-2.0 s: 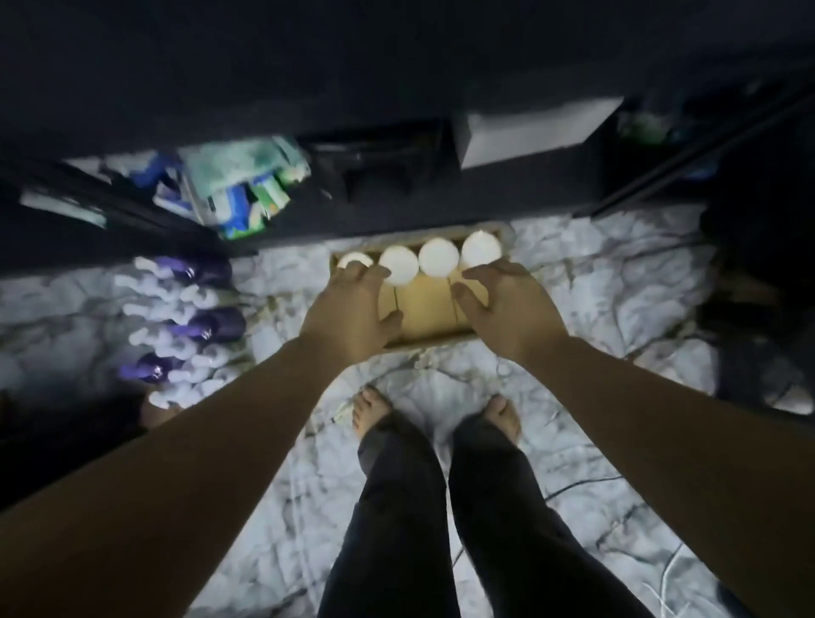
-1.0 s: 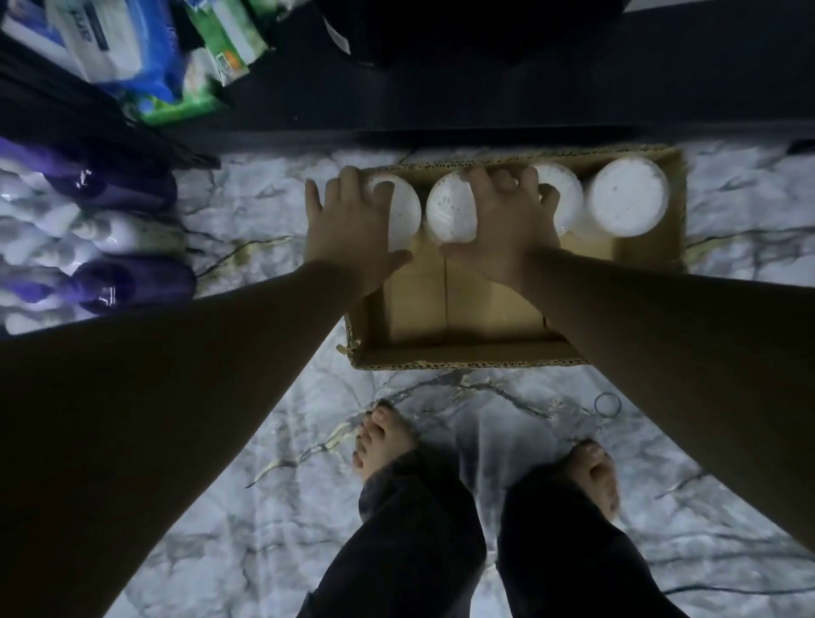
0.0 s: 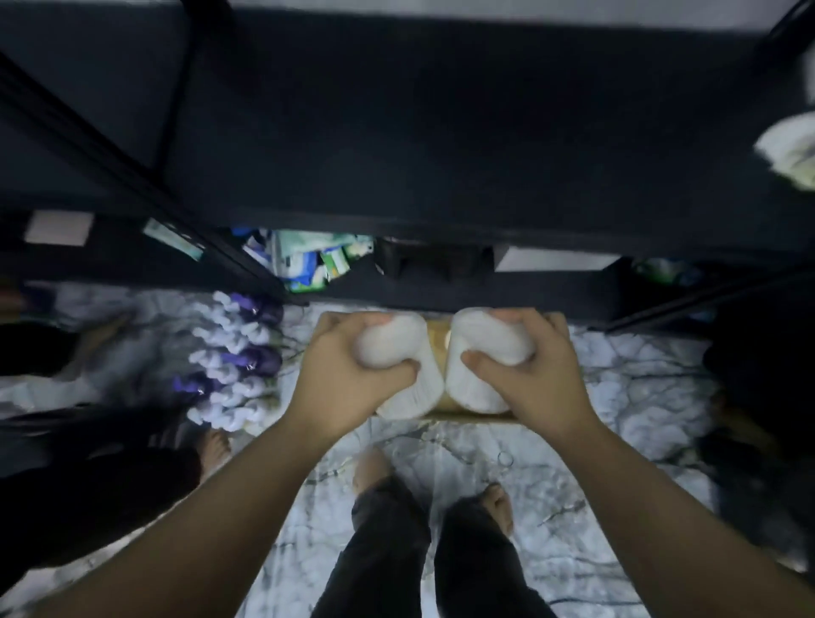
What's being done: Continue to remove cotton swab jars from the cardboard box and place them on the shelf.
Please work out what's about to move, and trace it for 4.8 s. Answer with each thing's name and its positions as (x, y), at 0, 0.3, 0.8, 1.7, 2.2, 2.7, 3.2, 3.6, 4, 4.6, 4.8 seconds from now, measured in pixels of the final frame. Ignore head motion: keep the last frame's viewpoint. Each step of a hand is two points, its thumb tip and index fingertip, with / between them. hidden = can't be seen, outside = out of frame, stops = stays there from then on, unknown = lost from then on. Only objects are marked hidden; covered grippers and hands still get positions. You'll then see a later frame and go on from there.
white cotton swab jar: (402, 363) (432, 373) hidden hidden hidden hidden outside hidden hidden hidden hidden
white cotton swab jar: (485, 359) (620, 346) hidden hidden hidden hidden hidden hidden hidden hidden hidden
left hand: (415, 369)/(392, 319) (480, 396)/(435, 281) unknown
right hand: (465, 362)/(489, 324) (572, 360)/(635, 257) unknown

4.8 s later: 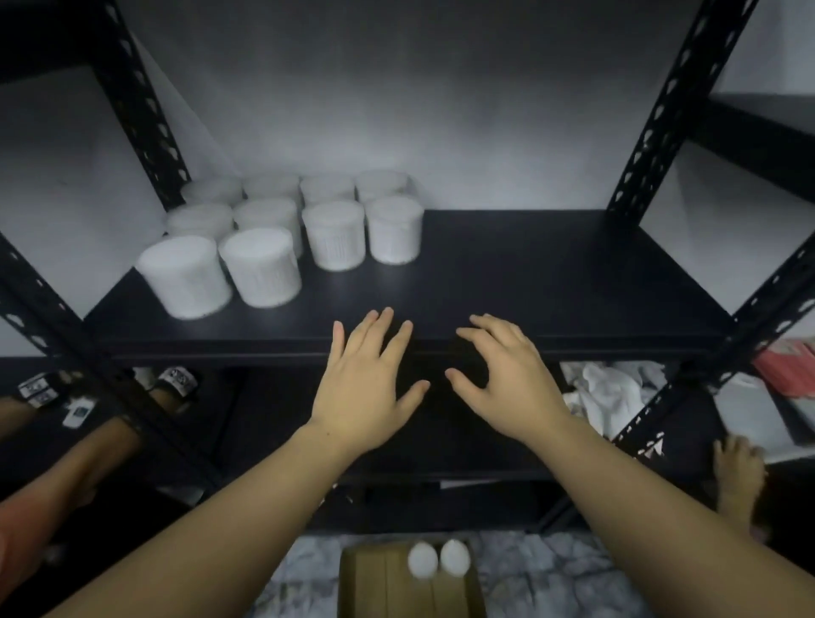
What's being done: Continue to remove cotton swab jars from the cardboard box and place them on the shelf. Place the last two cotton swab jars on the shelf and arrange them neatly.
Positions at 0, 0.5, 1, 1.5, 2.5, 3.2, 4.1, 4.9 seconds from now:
white cotton swab jar: (423, 559) (423, 559) (423, 559) (423, 559) (424, 576) (444, 590) (495, 496) (403, 295)
white cotton swab jar: (455, 557) (455, 557) (455, 557) (455, 557) (451, 574) (493, 595) (579, 486) (471, 293)
left hand: (429, 379)/(407, 319) (464, 523)/(442, 467) (424, 591)/(409, 552) (425, 596)/(412, 565) (433, 590)/(417, 558) (446, 570)/(438, 557) (510, 500)/(453, 455) (408, 293)/(391, 259)
right hand: (450, 370)/(459, 327) (494, 517)/(497, 471) (469, 586)/(475, 555) (455, 599)/(463, 574) (446, 589)/(457, 559) (485, 585)/(498, 556) (569, 496)/(607, 453) (453, 299)/(483, 252)

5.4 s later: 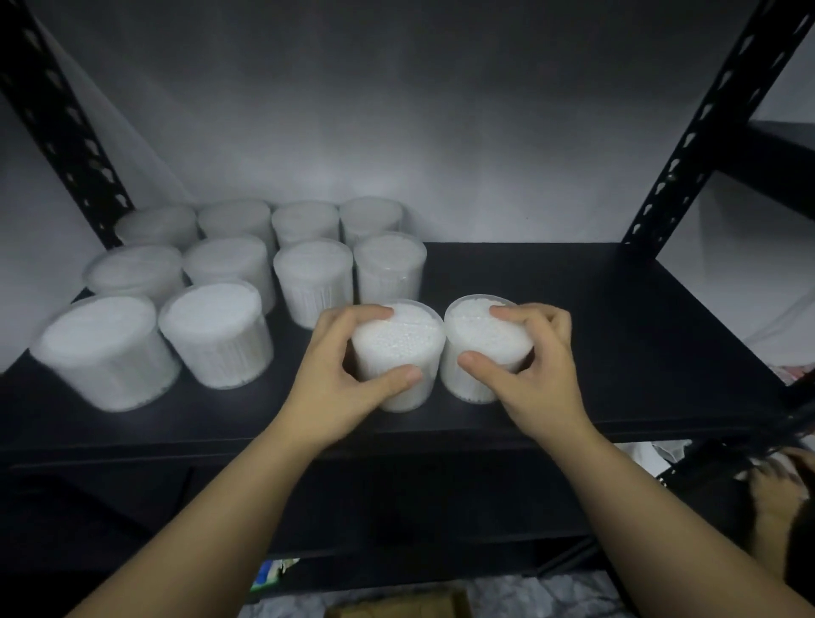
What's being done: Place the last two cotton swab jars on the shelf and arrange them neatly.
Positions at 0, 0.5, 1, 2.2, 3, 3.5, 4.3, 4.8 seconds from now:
white cotton swab jar: (400, 353) (397, 347) (405, 351) (406, 347) (404, 348) (440, 333) (511, 252) (508, 232)
white cotton swab jar: (484, 348) (479, 341) (484, 337) (484, 337) (487, 341) (506, 330) (554, 254) (548, 235)
left hand: (414, 375)/(392, 313) (383, 362)/(371, 308) (408, 364)/(360, 329) (404, 354)/(371, 313) (383, 341)/(363, 295) (437, 354)/(436, 325) (511, 250)/(508, 231) (507, 232)/(505, 218)
right hand: (464, 364)/(488, 316) (477, 358)/(513, 294) (486, 356)/(523, 294) (488, 347)/(516, 300) (492, 347)/(517, 294) (513, 345)/(509, 322) (575, 255)/(563, 240) (567, 236)/(558, 224)

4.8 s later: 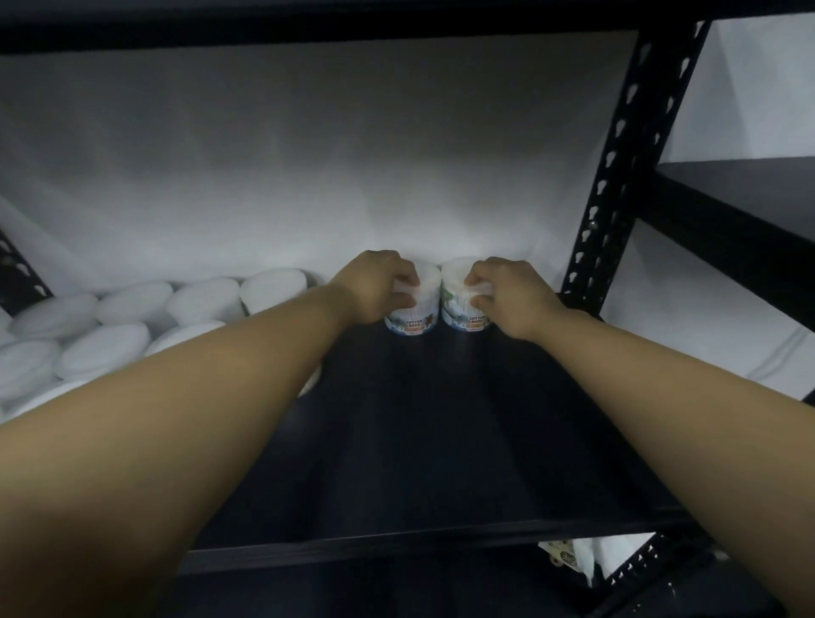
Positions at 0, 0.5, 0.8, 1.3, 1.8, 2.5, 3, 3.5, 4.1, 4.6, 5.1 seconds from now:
white cotton swab jar: (306, 376) (306, 376) (306, 376) (282, 360) (304, 400) (322, 435) (355, 431) (363, 427) stops
white cotton swab jar: (274, 288) (274, 288) (274, 288) (275, 289) (284, 334) (283, 366) (298, 382) (287, 417) (276, 433) stops
left hand: (411, 299)/(413, 283) (399, 311)/(406, 276) (291, 298)/(285, 266) (201, 337)/(192, 300) (196, 340)/(187, 304) (242, 347)/(243, 317) (278, 402)/(290, 367) (302, 432)/(281, 368) (290, 458)/(276, 381) (281, 456)/(289, 343) (265, 460)/(284, 381)
right hand: (478, 298)/(470, 285) (487, 305)/(472, 282) (408, 304)/(406, 279) (236, 318)/(260, 288) (259, 364)/(277, 323) (275, 407)/(287, 372) (329, 446)/(346, 412) (303, 441)/(346, 374) (319, 445)/(342, 349) (332, 449)/(350, 363) (336, 455)/(337, 364)

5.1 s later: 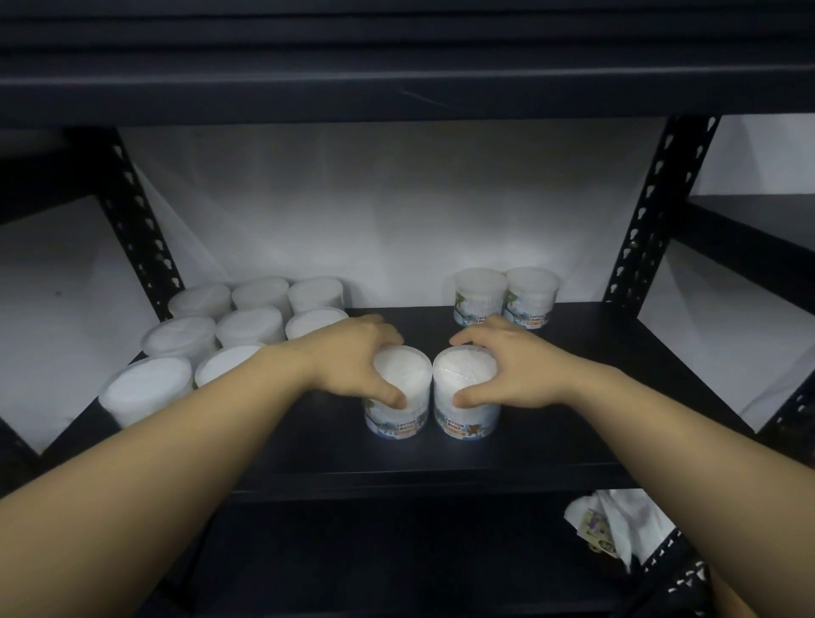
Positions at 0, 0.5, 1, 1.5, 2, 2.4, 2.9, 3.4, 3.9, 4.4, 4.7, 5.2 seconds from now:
white cotton swab jar: (315, 322) (315, 322) (315, 322) (315, 322) (315, 322) (315, 322) (315, 322) (313, 349) (317, 365) (361, 409) (369, 413) (396, 407)
white cotton swab jar: (466, 392) (474, 392) (539, 365) (550, 335) (548, 331) stops
white cotton swab jar: (397, 392) (404, 393) (475, 363) (496, 333) (496, 330) (498, 330) (487, 325) stops
white cotton swab jar: (316, 293) (316, 293) (316, 293) (316, 293) (316, 293) (316, 293) (316, 293) (315, 293) (324, 305) (353, 340) (356, 343) (364, 352)
left hand: (404, 402)/(403, 350) (399, 402)/(410, 361) (472, 369)/(477, 335) (492, 333)/(496, 304) (491, 330)/(495, 302) (495, 332)/(498, 302) (383, 336)/(374, 300) (270, 346)/(259, 316) (265, 344)/(255, 316) (265, 347)/(255, 320) (265, 349)/(255, 319) (332, 367)/(345, 337)
right hand: (457, 400)/(447, 337) (473, 397)/(468, 367) (541, 369)/(536, 343) (557, 332)/(548, 311) (553, 329)/(544, 307) (557, 328)/(546, 306) (459, 319)/(461, 307) (293, 311)/(303, 288) (297, 324)/(308, 304) (333, 362)/(339, 334) (336, 367)/(343, 336) (362, 368)/(369, 335)

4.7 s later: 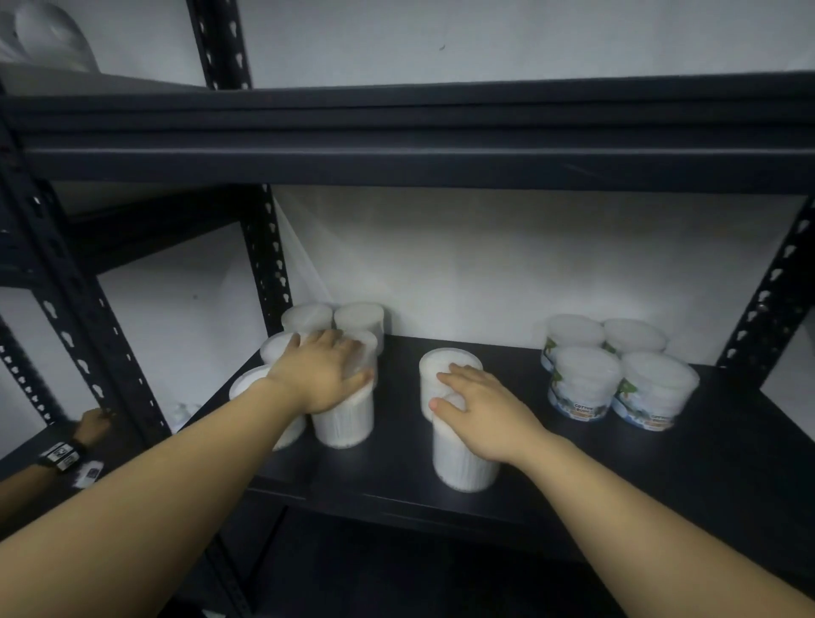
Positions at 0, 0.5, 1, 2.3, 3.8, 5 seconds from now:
white cotton swab jar: (465, 450) (503, 451) (548, 447) (556, 440) (687, 464) (768, 453)
white cotton swab jar: (447, 375) (455, 385) (455, 410) (467, 426) (553, 439) (614, 433)
left hand: (367, 369)/(358, 340) (426, 396)/(440, 368) (469, 395)/(451, 368) (484, 427)/(466, 374) (552, 443)/(559, 405) (624, 435)/(612, 394)
right hand: (433, 397)/(438, 367) (459, 403)/(466, 370) (499, 394)/(508, 375) (521, 428)/(528, 375) (640, 463)/(626, 408) (696, 445)/(674, 396)

